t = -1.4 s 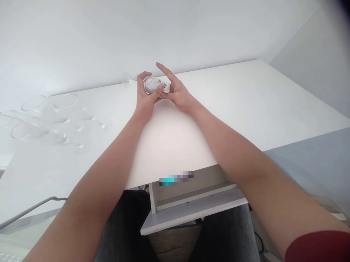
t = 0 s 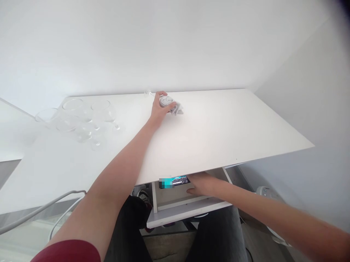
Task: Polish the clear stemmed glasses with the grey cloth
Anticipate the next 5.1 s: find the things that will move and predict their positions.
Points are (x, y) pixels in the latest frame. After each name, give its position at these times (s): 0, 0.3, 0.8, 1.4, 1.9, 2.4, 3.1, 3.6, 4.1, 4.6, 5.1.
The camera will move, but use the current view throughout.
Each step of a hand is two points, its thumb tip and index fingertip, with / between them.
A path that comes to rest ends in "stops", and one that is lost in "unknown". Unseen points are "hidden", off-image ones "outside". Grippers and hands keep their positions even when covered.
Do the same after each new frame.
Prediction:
clear stemmed glass: (165, 101) (164, 102) (164, 101) (165, 101) (165, 101) (165, 101) (154, 98) (158, 97) (161, 97) (169, 99) (166, 98)
grey cloth: (172, 106) (172, 105) (172, 106) (172, 105) (172, 104) (172, 105) (161, 100) (170, 96) (169, 98) (173, 100) (171, 100)
white drawer: (192, 201) (192, 201) (192, 198) (191, 195) stops
left hand: (177, 103)/(167, 97) (177, 103)/(167, 97) (177, 102)/(167, 97) (176, 103)/(167, 96) (176, 103)/(166, 96) (176, 102)/(166, 96) (166, 95)/(154, 92) (162, 93)/(158, 91) (163, 94)/(163, 93) (177, 103)/(173, 94) (170, 97)/(166, 90)

